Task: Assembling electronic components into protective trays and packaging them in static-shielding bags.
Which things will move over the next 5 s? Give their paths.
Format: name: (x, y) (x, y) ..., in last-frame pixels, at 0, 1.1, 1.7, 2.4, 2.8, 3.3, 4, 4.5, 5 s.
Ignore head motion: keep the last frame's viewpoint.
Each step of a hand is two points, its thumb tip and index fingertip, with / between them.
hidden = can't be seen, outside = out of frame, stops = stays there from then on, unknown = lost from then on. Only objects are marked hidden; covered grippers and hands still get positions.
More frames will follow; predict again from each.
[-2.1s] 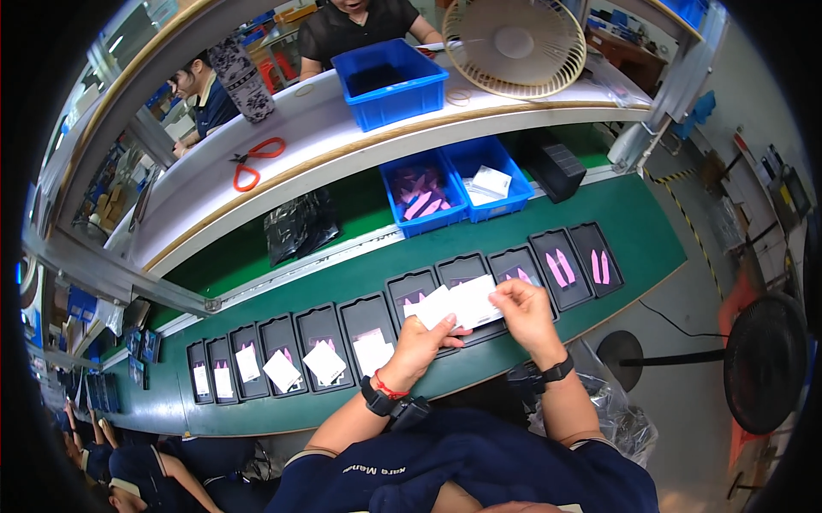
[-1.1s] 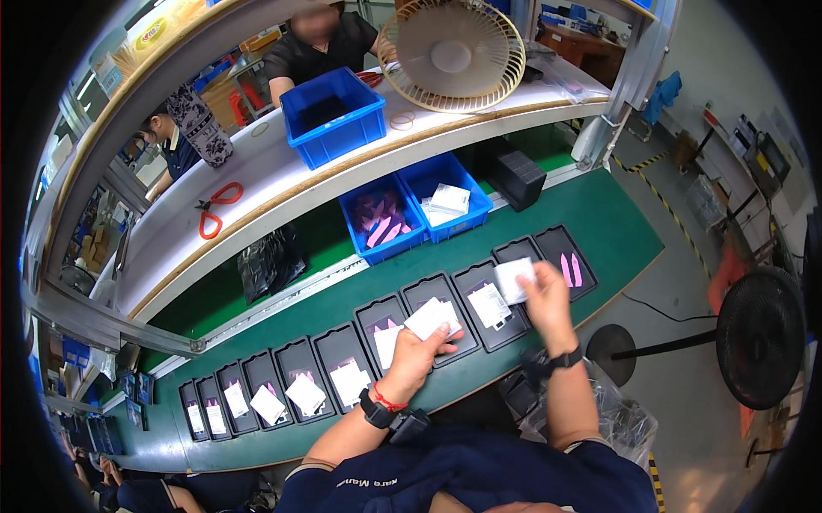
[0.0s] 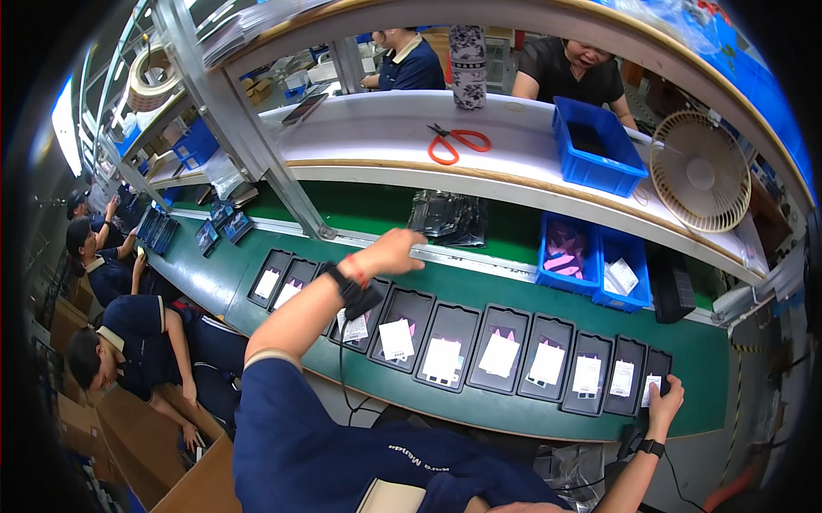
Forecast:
component in silver shielding bag: hidden (447, 213) (287, 264) (279, 276) stops
component in silver shielding bag: hidden hidden hidden hidden (440, 224) (411, 220) (321, 282) (314, 285) (305, 280)
component in silver shielding bag: hidden hidden hidden hidden hidden hidden (425, 213) (418, 213) (316, 281)
left hand: (421, 269)/(426, 244) (256, 285)/(270, 264) (281, 287)/(279, 274) (386, 266)/(398, 227) (422, 236)/(436, 214) (380, 250)/(390, 226) (310, 310)/(326, 287) (345, 347)/(342, 319) unknown
right hand: (655, 390)/(670, 378) (451, 243)/(435, 214) (293, 294)/(291, 279) (459, 238)/(448, 198) (451, 247)/(442, 199) (436, 225)/(429, 214) (439, 242)/(432, 219) (434, 227)/(427, 220) (345, 324)/(344, 309)

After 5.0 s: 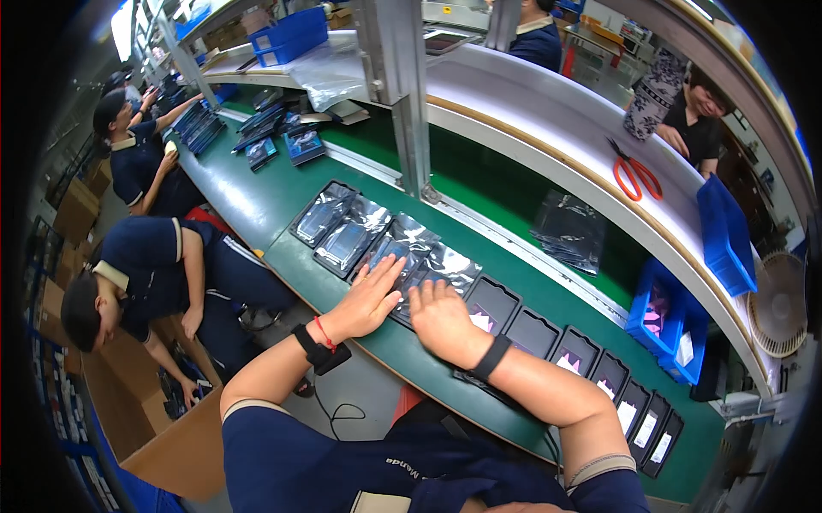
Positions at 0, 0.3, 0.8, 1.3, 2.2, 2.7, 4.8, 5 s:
component in silver shielding bag: (394, 253) (398, 253) (422, 271) stops
component in silver shielding bag: (443, 276) (439, 297) stops
component in silver shielding bag: hidden hidden (556, 240) (523, 354) (468, 330) stops
component in silver shielding bag: hidden hidden hidden hidden (503, 261) (464, 313) (401, 272) (401, 272)
component in silver shielding bag: hidden hidden hidden hidden (567, 234) (588, 283) (509, 337) (509, 337)
component in silver shielding bag: hidden hidden hidden hidden hidden hidden (631, 412) (616, 392)
component in silver shielding bag: hidden hidden hidden hidden hidden hidden (664, 383) (616, 411)
right hand: (418, 311)/(421, 293) (509, 261)/(504, 235) (555, 266)/(546, 244) (512, 391)/(506, 359) (557, 258)/(553, 223) (588, 303)/(580, 277) (665, 415)/(671, 398) (597, 451)/(618, 424)

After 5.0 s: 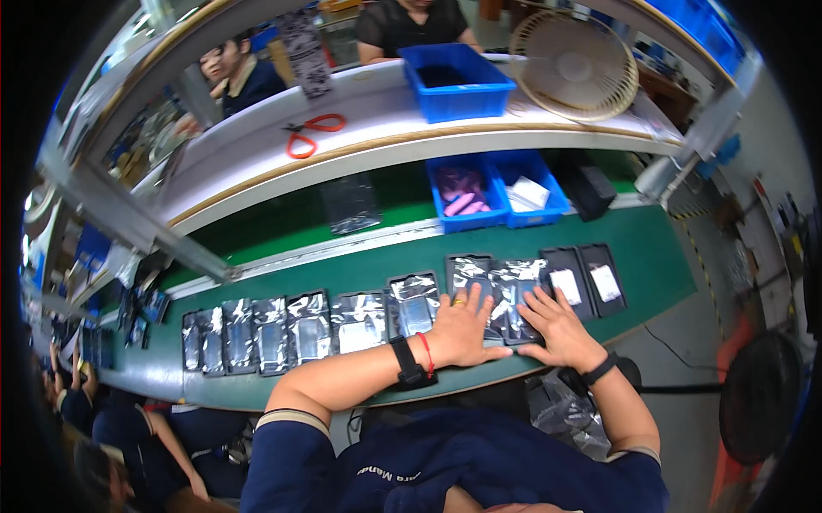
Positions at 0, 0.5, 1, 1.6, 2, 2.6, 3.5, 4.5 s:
black plastic tray: (416, 309) (416, 309) (416, 309) (416, 309) (416, 309) (416, 309) (332, 321) (342, 318)
black plastic tray: (471, 298) (382, 301) stops
black plastic tray: (520, 303) (452, 301) (437, 304) stops
black plastic tray: (566, 285) (566, 285) (566, 285) (566, 285) (562, 278) (508, 288) (482, 300) (482, 300)
black plastic tray: (602, 278) (602, 278) (602, 278) (602, 278) (595, 285) (553, 284) (532, 287) (530, 293)
component in silver shielding bag: (415, 307) (415, 307) (415, 307) (415, 307) (415, 307) (415, 307) (332, 319) (342, 317)
component in silver shielding bag: (473, 291) (381, 299) stops
component in silver shielding bag: (519, 298) (451, 297) (437, 303) stops
component in silver shielding bag: hidden (354, 204) (365, 207) (460, 238) (570, 278) (510, 284) (482, 300) (482, 300)
component in silver shielding bag: hidden hidden (367, 208) (510, 233) (595, 283) (551, 282) (531, 286) (530, 291)
left hand: (500, 349)/(487, 296) (377, 234)/(355, 226) (358, 198)/(350, 193) (455, 251)/(461, 235) (571, 307)/(568, 265) (513, 313)/(512, 289) (378, 359)/(355, 339) (256, 354)/(262, 354)
right hand: (530, 344)/(526, 307) (451, 350)/(449, 310) (443, 326)/(444, 292) (523, 248)/(528, 235) (609, 287)/(617, 280) (566, 289)/(580, 281) (552, 276)/(557, 284) (663, 287)/(647, 278)

